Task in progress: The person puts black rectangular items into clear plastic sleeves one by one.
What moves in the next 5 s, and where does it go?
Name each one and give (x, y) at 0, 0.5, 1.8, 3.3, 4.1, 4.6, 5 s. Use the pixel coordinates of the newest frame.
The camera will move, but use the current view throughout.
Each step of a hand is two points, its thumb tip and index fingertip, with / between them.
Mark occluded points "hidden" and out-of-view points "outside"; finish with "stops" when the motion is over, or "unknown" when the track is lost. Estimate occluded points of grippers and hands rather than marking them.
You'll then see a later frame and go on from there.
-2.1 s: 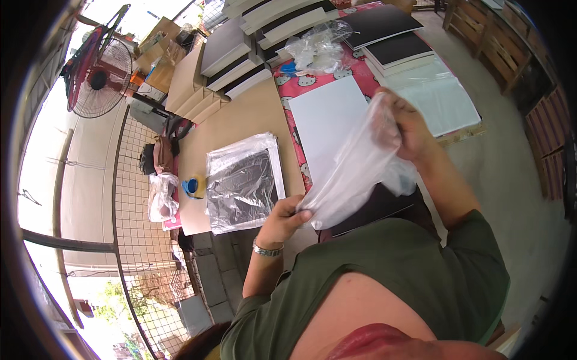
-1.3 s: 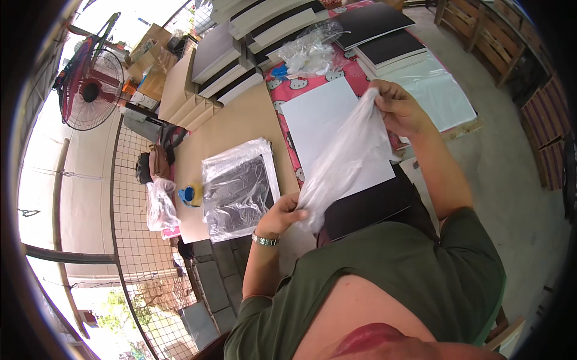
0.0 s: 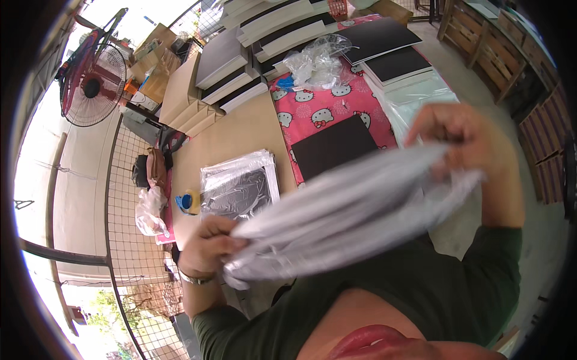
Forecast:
clear plastic sleeve: (352, 214) (363, 256) (236, 201) stops
black and white board: (352, 214) (363, 257) (236, 201) stops
clear plastic sleeve: hidden hidden (425, 114) (410, 125) (369, 196) (350, 194) (356, 199)
left hand: (237, 234)/(240, 238) (305, 214)/(311, 214) (254, 218)/(261, 214) (315, 203)/(318, 197) (315, 178)/(323, 174) (303, 172)/(317, 177) (318, 181)/(315, 177)
right hand: (438, 166)/(410, 137) (398, 178)/(391, 172) (410, 129)/(413, 117) (418, 136)/(417, 134) (352, 155)/(351, 151) (341, 168)/(340, 159) (341, 164)/(343, 167)

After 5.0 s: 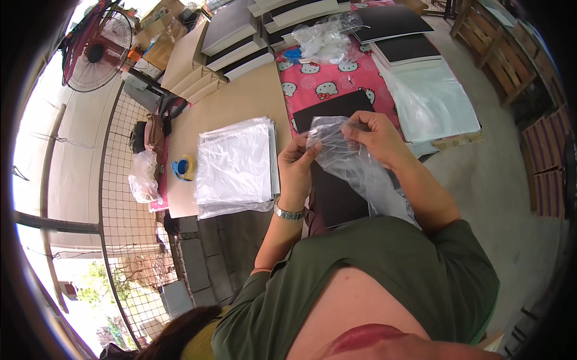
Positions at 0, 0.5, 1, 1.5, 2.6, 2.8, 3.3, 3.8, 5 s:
clear plastic sleeve: (356, 166) (330, 174) (342, 159) (359, 164) (329, 108) (333, 104) (315, 85) (335, 189) (254, 132)
black and white board: (338, 184) (338, 184) (338, 184) (338, 184) (351, 158) (351, 159) (315, 164) (326, 200) (253, 133)
left hand: (320, 145)/(317, 140) (264, 151)/(282, 149) (295, 186)/(299, 174) (314, 185)/(321, 178) (294, 113)/(294, 115) (294, 112)/(295, 115) (232, 108)/(247, 114) (261, 193)/(268, 191) (261, 188)/(262, 188)
right hand: (345, 129)/(346, 133) (362, 197)/(348, 195) (379, 114)/(373, 113) (382, 105)/(373, 99) (364, 92)/(363, 89) (370, 83)/(370, 79) (397, 38)/(388, 44) (432, 150)/(422, 139) (332, 144)/(329, 137)

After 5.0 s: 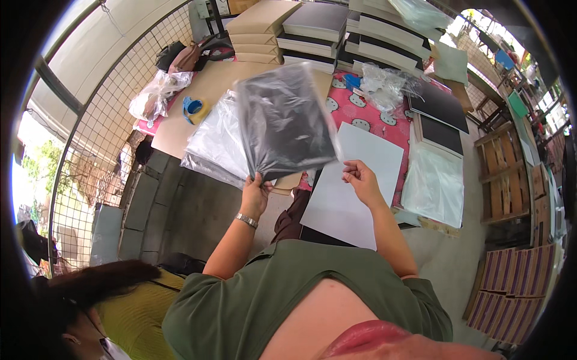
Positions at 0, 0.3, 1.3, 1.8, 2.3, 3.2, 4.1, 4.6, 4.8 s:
clear plastic sleeve: (285, 121) (237, 141) (242, 140) stops
black and white board: (285, 121) (239, 142) stops
clear plastic sleeve: hidden (433, 182) (423, 182) (369, 207) (350, 221) (322, 219) (311, 208) (295, 212) (289, 217)
left hand: (258, 173)/(258, 173) (254, 174)/(256, 177) (367, 200)/(369, 183) (345, 178)/(340, 175) (316, 163)/(321, 160) (283, 154)/(288, 153) (281, 156)/(286, 155) (269, 167)/(273, 165) (247, 171)/(253, 168)
right hand: (346, 173)/(347, 165) (410, 173)/(418, 165) (365, 195)/(372, 194) (369, 166)/(371, 168) (442, 225)/(449, 235) (376, 257)/(375, 257) (405, 243)/(403, 242) (382, 233)/(385, 223) (383, 235)/(385, 230)

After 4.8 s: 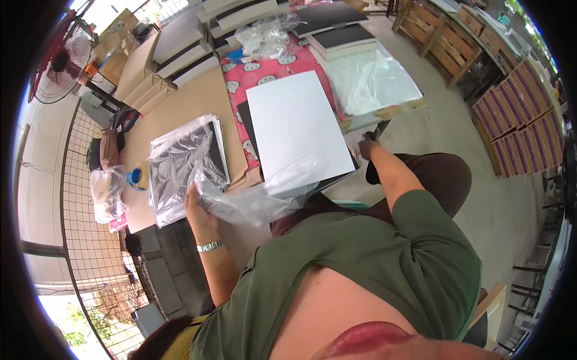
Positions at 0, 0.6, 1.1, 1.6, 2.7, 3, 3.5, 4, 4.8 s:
clear plastic sleeve: (252, 196) (235, 219) (241, 185) (238, 149) (264, 140) (287, 137) (282, 128) (279, 121) (281, 83)
black and white board: (298, 130) (298, 130) (298, 130) (298, 130) (298, 130) (298, 130) (298, 130) (298, 130) (291, 140)
clear plastic sleeve: hidden hidden hidden hidden (252, 237) (253, 244) (248, 246) (234, 254) (241, 230)
left hand: (193, 186)/(197, 181) (187, 191)/(189, 186) (214, 181)/(210, 171) (224, 136)/(221, 133) (256, 94)/(256, 94) (255, 95)/(256, 96) (242, 104)/(249, 105) (221, 113)/(227, 106) (242, 93)/(245, 92)
right hand: (363, 155)/(362, 149) (314, 132)/(300, 125) (202, 140)/(194, 137) (231, 123)/(226, 115) (282, 88)/(282, 78) (286, 85)/(285, 87) (286, 110)/(287, 122) (316, 106)/(319, 111) (323, 69)/(318, 66)

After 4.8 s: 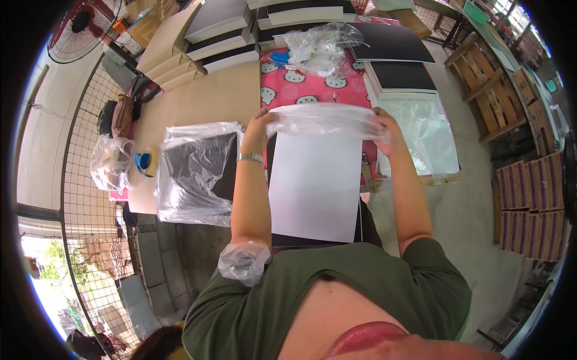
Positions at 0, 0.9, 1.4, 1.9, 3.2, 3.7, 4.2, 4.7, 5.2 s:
clear plastic sleeve: (325, 121) (299, 229) (324, 152) (305, 190) (195, 180) (192, 172) stops
black and white board: (316, 180) (272, 249) (325, 152) (306, 188) (195, 180) (192, 172) stops
clear plastic sleeve: (243, 262) (215, 325) (241, 274) (235, 296) (248, 284) (234, 248) (257, 182) (289, 151) (280, 176)
left hand: (278, 115)/(281, 113) (187, 203)/(192, 210) (258, 180)/(261, 179) (284, 233)/(279, 238) (238, 190)/(246, 191) (208, 202)/(243, 196) (205, 153)/(222, 145) (226, 145)/(236, 145) (240, 156)/(242, 148)
right hand: (376, 118)/(371, 112) (453, 157)/(442, 136) (380, 171)/(373, 163) (365, 223)/(368, 222) (248, 299)/(227, 289) (233, 207)/(237, 201) (263, 119)/(270, 116) (283, 97)/(280, 90) (260, 174)/(266, 144)

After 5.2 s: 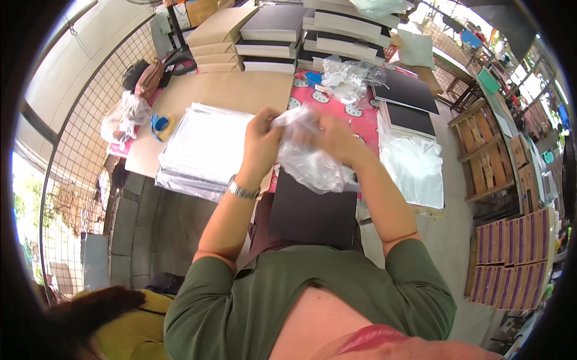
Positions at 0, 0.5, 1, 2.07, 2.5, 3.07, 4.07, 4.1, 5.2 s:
clear plastic sleeve: (311, 153) (283, 180) (309, 198) (333, 217) (313, 206) (342, 207) (323, 142) (324, 140) (366, 106)
black and white board: (314, 209) (314, 209) (314, 209) (314, 209) (314, 209) (314, 209) (316, 195) (317, 194) (348, 145)
left hand: (283, 128)/(287, 122) (264, 179)/(253, 156) (257, 146)/(260, 150) (294, 177)/(298, 174) (238, 155)/(258, 160) (282, 212)/(295, 202) (293, 125)/(290, 129) (295, 123)/(290, 127) (287, 85)/(279, 94)
right hand: (300, 142)/(305, 127) (319, 174)/(320, 169) (357, 172)/(355, 169) (333, 183)/(324, 184) (379, 211)/(366, 210) (402, 170)/(388, 159) (359, 140)/(361, 142) (362, 138)/(364, 141) (446, 131)/(448, 113)

